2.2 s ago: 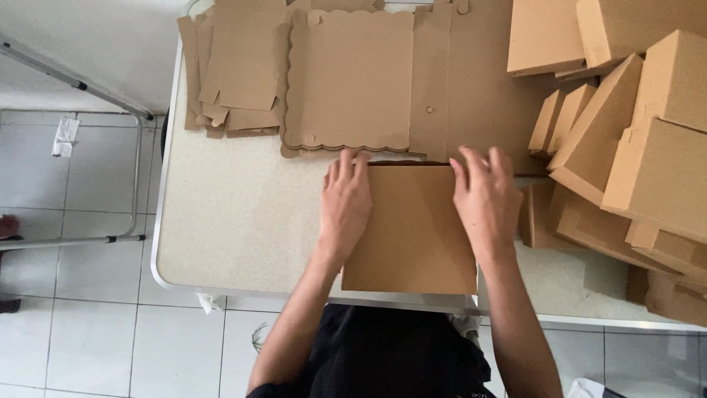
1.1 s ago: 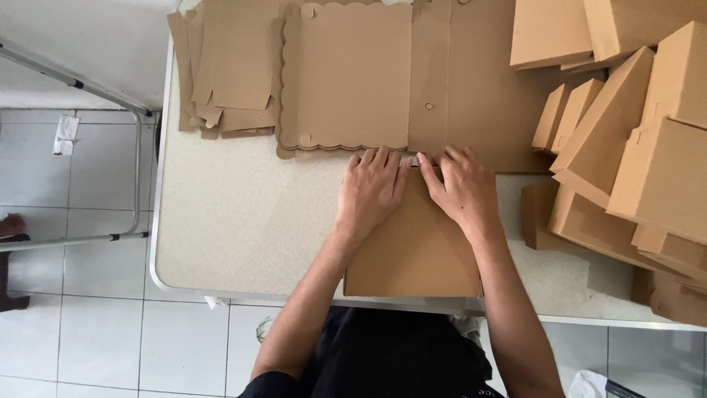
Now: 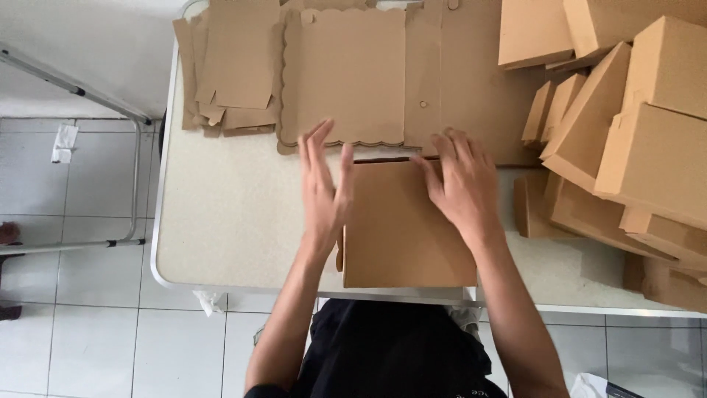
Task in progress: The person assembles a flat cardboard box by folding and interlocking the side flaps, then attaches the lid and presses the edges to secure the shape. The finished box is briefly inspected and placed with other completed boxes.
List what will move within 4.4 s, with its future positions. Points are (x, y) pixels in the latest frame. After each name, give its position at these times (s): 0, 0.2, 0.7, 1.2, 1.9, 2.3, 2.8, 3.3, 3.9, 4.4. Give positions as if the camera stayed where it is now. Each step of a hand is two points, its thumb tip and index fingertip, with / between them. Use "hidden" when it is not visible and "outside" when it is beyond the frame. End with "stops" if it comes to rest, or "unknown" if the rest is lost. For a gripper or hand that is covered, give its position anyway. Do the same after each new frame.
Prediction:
brown cardboard box with scalloped lid: (409, 223) (408, 232) (404, 233) (405, 241) (430, 229) (430, 242) (436, 240) (438, 234) (438, 232) (437, 239)
left hand: (348, 149)/(334, 124) (384, 221)/(347, 172) (398, 244)/(379, 201) (362, 237)/(348, 215) (354, 265)/(337, 203) (341, 237)/(361, 209) (351, 220)/(376, 201) (345, 214)/(347, 169) (354, 216)/(374, 198) (351, 222)/(372, 207)
right hand: (413, 158)/(433, 139) (404, 216)/(432, 158) (402, 228)/(414, 183) (424, 229)/(454, 197) (509, 249)/(526, 196) (503, 270)/(508, 231) (515, 235)/(498, 217) (519, 225)/(530, 175) (513, 222)/(508, 199) (517, 227)/(507, 209)

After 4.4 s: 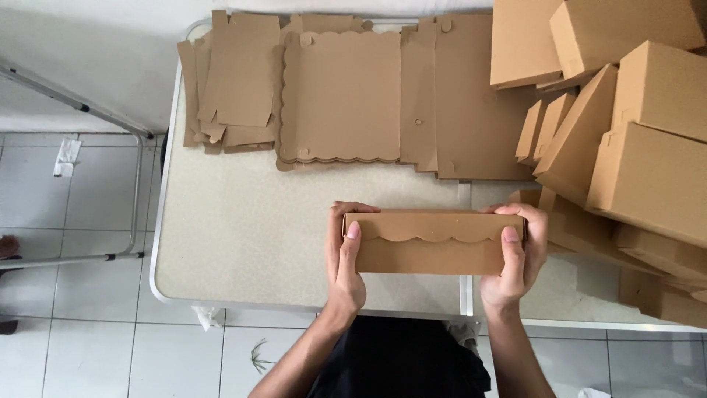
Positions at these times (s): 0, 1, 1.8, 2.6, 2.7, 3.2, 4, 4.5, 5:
brown cardboard box with scalloped lid: (433, 241) (429, 242) (382, 249) (409, 246) (410, 243) (424, 234) (423, 229) (421, 229) (429, 231)
left hand: (350, 224)/(370, 210) (372, 294)/(352, 189) (436, 314)/(392, 190) (486, 289)/(458, 209) (470, 286)/(467, 205) (394, 230)/(380, 185) (350, 232)/(359, 196) (381, 282)/(342, 191) (370, 243)/(353, 210)
right hand: (511, 229)/(501, 212) (512, 232)/(497, 212) (472, 282)/(461, 187) (465, 281)/(475, 222) (471, 255)/(477, 222) (488, 241)/(482, 217) (503, 225)/(476, 196) (495, 226)/(477, 193) (386, 265)/(391, 204)

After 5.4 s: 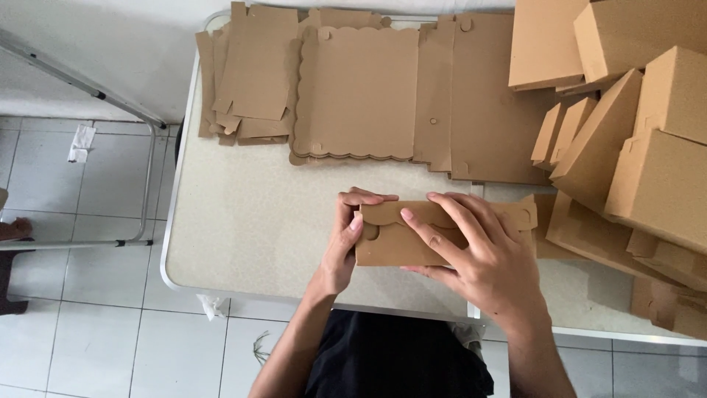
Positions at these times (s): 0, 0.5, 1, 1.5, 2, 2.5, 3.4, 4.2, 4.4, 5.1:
brown cardboard box with scalloped lid: (445, 232) (441, 235) (440, 240) (388, 209) (417, 212) (411, 224) (394, 240) (425, 217) (430, 217) (414, 223)
left hand: (356, 220)/(378, 207) (352, 218)/(374, 213) (408, 311)/(398, 218) (460, 338)/(447, 253) (364, 236)/(320, 167) (292, 222)/(344, 170) (262, 212)/(331, 173) (348, 239)/(327, 165) (382, 257)/(327, 168) (441, 279)/(388, 216)
right hand: (400, 263)/(404, 210) (401, 267)/(399, 212) (422, 272)/(400, 238) (414, 255)/(428, 211) (491, 243)/(510, 178) (519, 282)/(503, 242) (463, 292)/(468, 200) (493, 213)/(507, 160) (504, 206)/(523, 155) (522, 195)/(522, 184)

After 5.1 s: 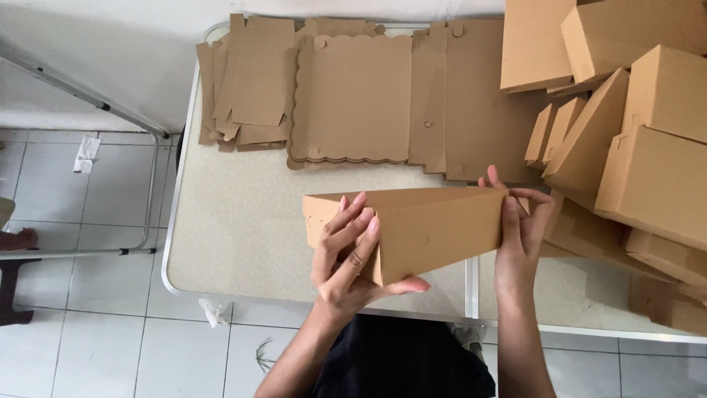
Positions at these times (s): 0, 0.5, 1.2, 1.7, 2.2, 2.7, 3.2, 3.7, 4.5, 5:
brown cardboard box with scalloped lid: (407, 230) (406, 227) (403, 214) (413, 204) (395, 207) (427, 205) (433, 208) (425, 215) (428, 206) (425, 209)
left hand: (433, 285)/(378, 223) (465, 291)/(417, 241) (443, 261)/(448, 222) (360, 284)/(301, 176) (369, 263)/(331, 193) (384, 265)/(337, 179) (373, 264)/(353, 216) (376, 246)/(353, 183) (344, 234)/(351, 166) (336, 224)/(361, 192)
right hand: (512, 201)/(512, 190) (509, 199)/(504, 201) (449, 243)/(448, 199) (544, 238)/(503, 204) (508, 256)/(497, 194) (480, 212)/(504, 166) (481, 203)/(491, 170) (498, 187)/(485, 178) (486, 241)/(488, 184) (451, 241)/(478, 209)

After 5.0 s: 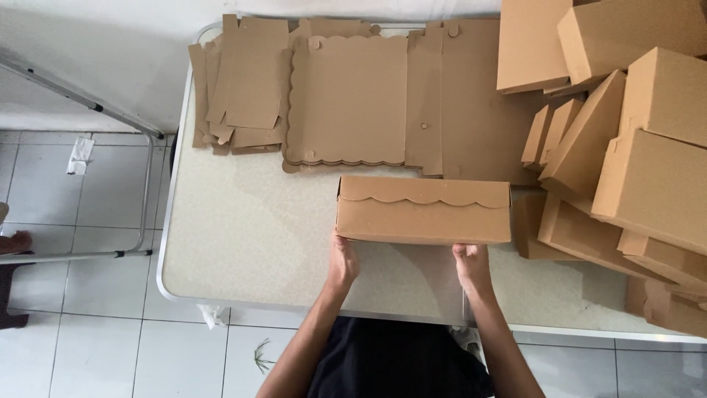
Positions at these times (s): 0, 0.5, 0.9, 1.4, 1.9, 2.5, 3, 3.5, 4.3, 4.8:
brown cardboard box with scalloped lid: (424, 210) (433, 217) (429, 230) (432, 227) (436, 209) (409, 235) (410, 239) (416, 225) (444, 168) (455, 163)
left hand: (335, 228)/(359, 194) (335, 250)/(350, 191) (349, 265)/(347, 162) (326, 261)/(352, 181) (335, 226)/(354, 187) (369, 280)/(385, 225) (390, 284)/(363, 208) (366, 264)/(345, 226) (412, 277)/(432, 276) (397, 250)/(331, 182)
right hand: (450, 242)/(477, 209) (455, 256)/(453, 262) (500, 284)/(536, 170) (510, 267)/(516, 187) (482, 249)/(484, 235) (451, 259)/(537, 200) (452, 268)/(480, 220) (468, 261)/(509, 225) (459, 253)/(428, 224) (450, 265)/(465, 226)

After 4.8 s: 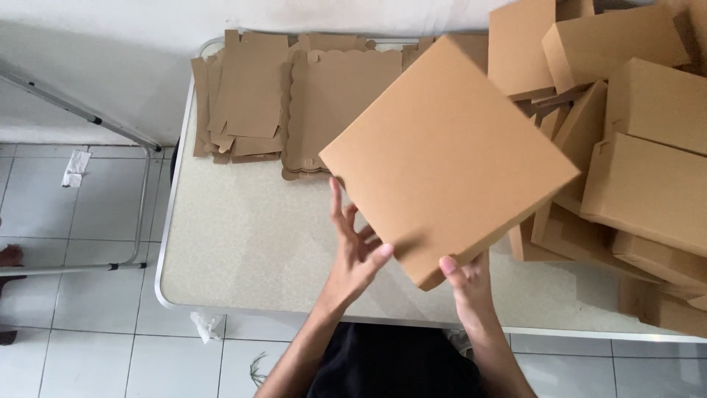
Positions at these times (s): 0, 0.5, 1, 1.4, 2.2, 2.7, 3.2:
brown cardboard box with scalloped lid: (447, 164) (448, 170) (429, 157) (418, 154) (452, 146) (488, 133) (656, 51)
left hand: (393, 245)/(329, 182) (398, 236)/(339, 185) (390, 229)/(324, 188) (396, 229)/(324, 191) (381, 234)/(357, 184) (407, 242)/(385, 184) (396, 231)/(412, 212)
right hand: (445, 263)/(458, 227) (434, 258)/(465, 211) (397, 279)/(443, 200) (402, 280)/(429, 214) (440, 274)/(447, 220) (448, 243)/(484, 197) (576, 213)/(577, 207)

